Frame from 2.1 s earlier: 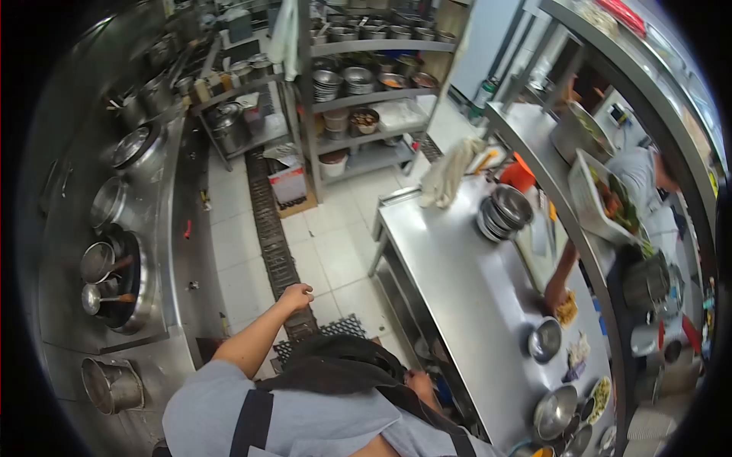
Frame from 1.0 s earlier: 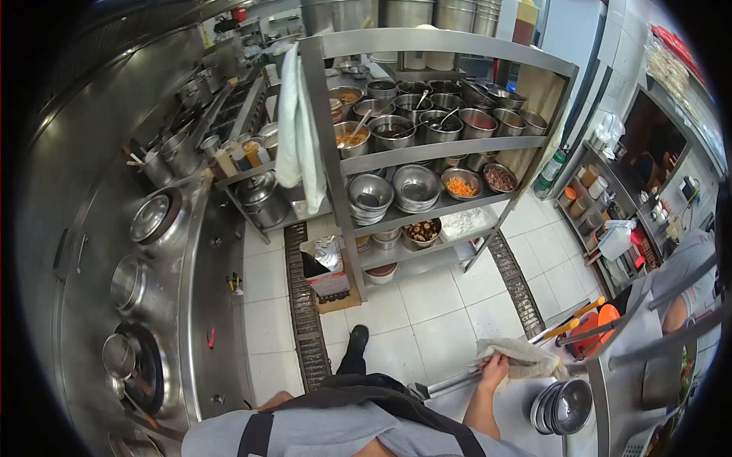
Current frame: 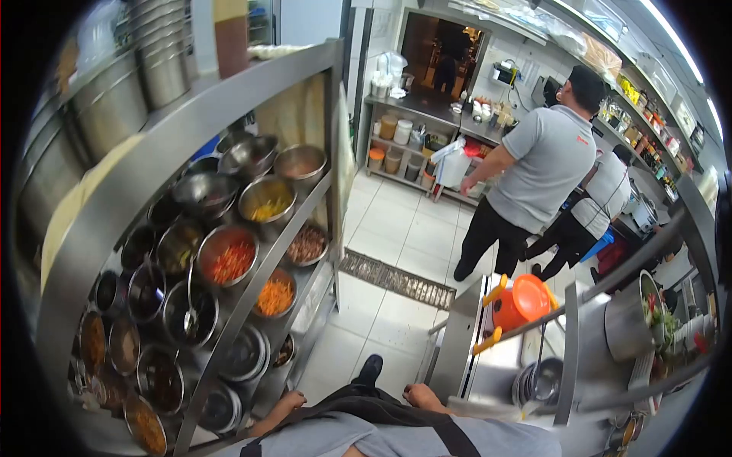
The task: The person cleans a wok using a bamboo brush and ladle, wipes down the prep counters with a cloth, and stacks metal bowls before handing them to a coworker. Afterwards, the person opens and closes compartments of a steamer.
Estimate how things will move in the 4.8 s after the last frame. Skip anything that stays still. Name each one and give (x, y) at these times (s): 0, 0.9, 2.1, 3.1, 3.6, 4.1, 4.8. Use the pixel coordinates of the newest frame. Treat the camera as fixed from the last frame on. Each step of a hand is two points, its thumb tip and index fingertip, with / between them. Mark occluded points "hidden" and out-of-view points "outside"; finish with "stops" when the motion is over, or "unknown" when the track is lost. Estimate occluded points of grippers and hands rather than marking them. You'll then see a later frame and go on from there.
left hand: (304, 402)/(304, 397) (367, 260)/(364, 262) (351, 180)/(348, 180) (303, 168)/(305, 170) (301, 159)/(299, 162) (287, 167)/(285, 172) (194, 143)/(192, 148)
right hand: (405, 389)/(407, 387) (446, 279)/(448, 282) (438, 147)/(438, 150) (386, 125)/(388, 127) (366, 119)/(368, 122) (332, 113)/(333, 114) (259, 113)/(263, 114)

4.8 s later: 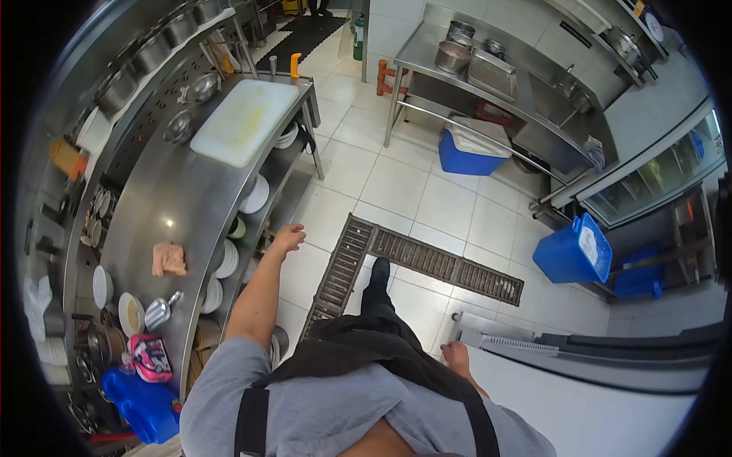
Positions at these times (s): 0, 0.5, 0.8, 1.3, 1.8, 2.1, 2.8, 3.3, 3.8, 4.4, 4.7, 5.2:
left hand: (302, 234)/(301, 228) (298, 274)/(294, 279) (311, 189)/(309, 195) (346, 59)/(346, 62) (299, 86)/(298, 90) (290, 81)/(289, 85) (283, 30)/(282, 33) (265, 39)/(265, 41) (261, 8)/(261, 10) (283, 3)/(283, 5) (287, 0)/(288, 2) outside
right hand: (444, 344)/(447, 348) (443, 187)/(447, 190) (410, 132)/(414, 135) (391, 80)/(393, 83) (368, 36)/(370, 37) (359, 35)/(360, 36) (336, 18)/(337, 20) outside/(312, 1) outside outside outside outside

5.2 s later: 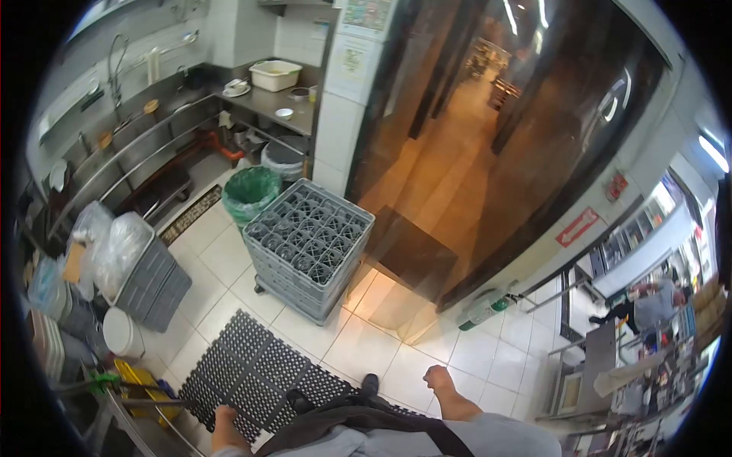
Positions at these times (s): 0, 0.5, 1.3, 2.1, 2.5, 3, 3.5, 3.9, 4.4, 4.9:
left hand: (235, 408)/(232, 408) (329, 362)/(328, 358) (355, 359)/(360, 356) (469, 314)/(464, 314) (505, 316)/(500, 314) (494, 318)/(491, 317) (550, 307)/(547, 308) (556, 293)/(552, 294) (578, 295)/(574, 295) (591, 294)/(588, 295)
right hand: (423, 375)/(427, 376) (447, 392)/(453, 401) (477, 399)/(481, 406) (497, 399)/(497, 405) (547, 386)/(543, 394) (542, 379)/(540, 387) (564, 323)/(563, 330) (567, 327)/(567, 332) (593, 335)/(592, 340) (612, 302)/(610, 306)

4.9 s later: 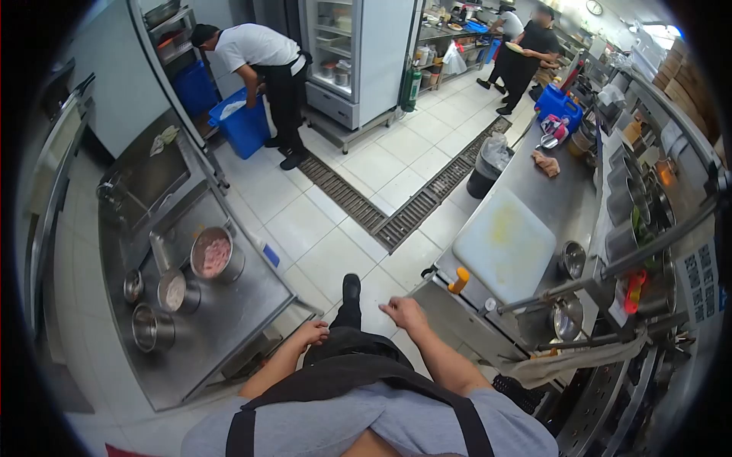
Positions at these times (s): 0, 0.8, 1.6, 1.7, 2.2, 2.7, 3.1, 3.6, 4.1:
left hand: (328, 328)/(328, 323) (349, 185)/(349, 186) (359, 150)/(358, 154) (360, 145)/(358, 148) (398, 76)/(397, 78) (422, 81)/(420, 83) (435, 79)/(433, 81) (460, 73)/(460, 74) (481, 79)/(479, 81)
right hand: (384, 303)/(392, 306) (481, 175)/(491, 170) (439, 134)/(440, 137) (453, 132)/(455, 135) (468, 98)/(467, 102) (498, 6)/(488, 3) (513, 9)/(506, 1) (522, 12)/(516, 6) (543, 17)/(537, 17)

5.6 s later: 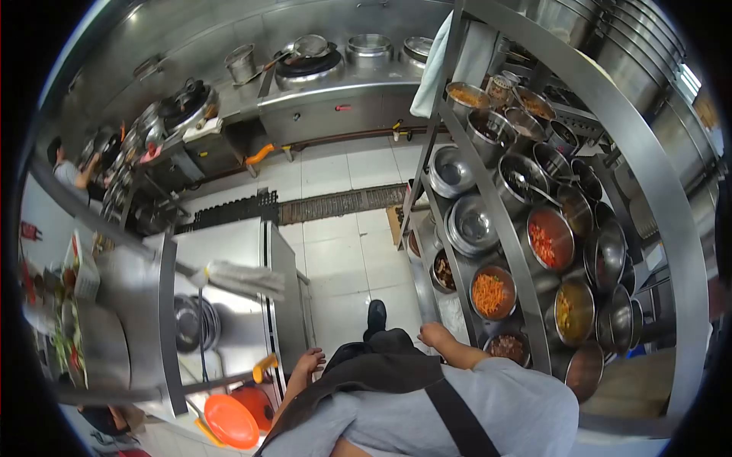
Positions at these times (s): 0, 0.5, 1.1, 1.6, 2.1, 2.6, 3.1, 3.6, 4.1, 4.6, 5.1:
off-white cloth towel: (244, 280) (244, 280) (244, 280) (244, 280) (244, 280) (244, 280) (244, 280) (245, 281) (238, 250) (262, 264) (260, 245)
left hand: (323, 352)/(322, 347) (314, 296)/(315, 294) (305, 192)/(308, 193) (300, 173)/(301, 175) (249, 179)/(249, 185) (234, 200)/(231, 208) (265, 253)/(277, 278) (249, 259)/(256, 273) (235, 233)/(242, 245) (322, 259)/(325, 269) (380, 272)/(382, 280)
right hand: (418, 332)/(423, 330) (395, 235)/(398, 236) (394, 189)/(398, 192) (381, 186)/(386, 190) (347, 116)/(351, 116) (251, 164)/(251, 165) (232, 209)/(231, 214) (226, 230)/(227, 239) (215, 236)/(217, 253) (249, 279)/(249, 290) (250, 263)/(252, 275)

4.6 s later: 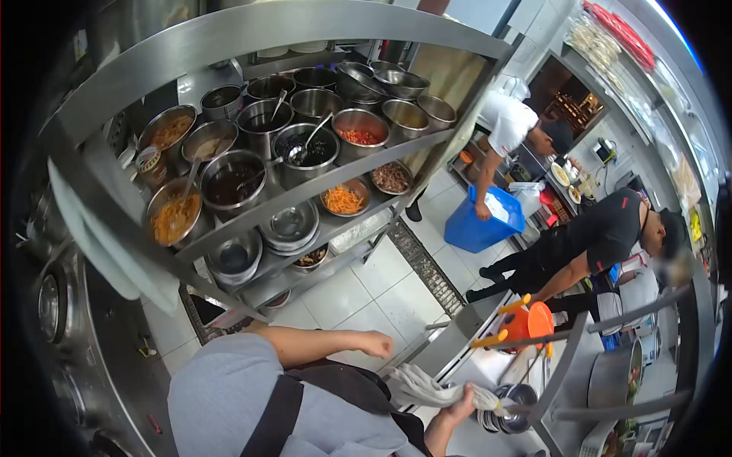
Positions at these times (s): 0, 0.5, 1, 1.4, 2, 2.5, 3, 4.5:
off-white cloth towel: (440, 393) (444, 397) (455, 369) (460, 366) (466, 361) (471, 358) (459, 368) (450, 407)
left hand: (386, 359)/(389, 353) (373, 301)/(375, 298) (376, 289)/(376, 287) (399, 255)/(399, 254) (409, 255)/(409, 255) (400, 261)/(400, 259) (364, 303)/(367, 308) (343, 347)/(341, 344)
right hand: (466, 386)/(470, 381) (475, 379)/(470, 380) (491, 346)/(486, 351) (495, 320)/(489, 326) (497, 324)/(492, 328) (493, 353)/(489, 350) (478, 360)/(477, 356) (451, 401)/(450, 396)

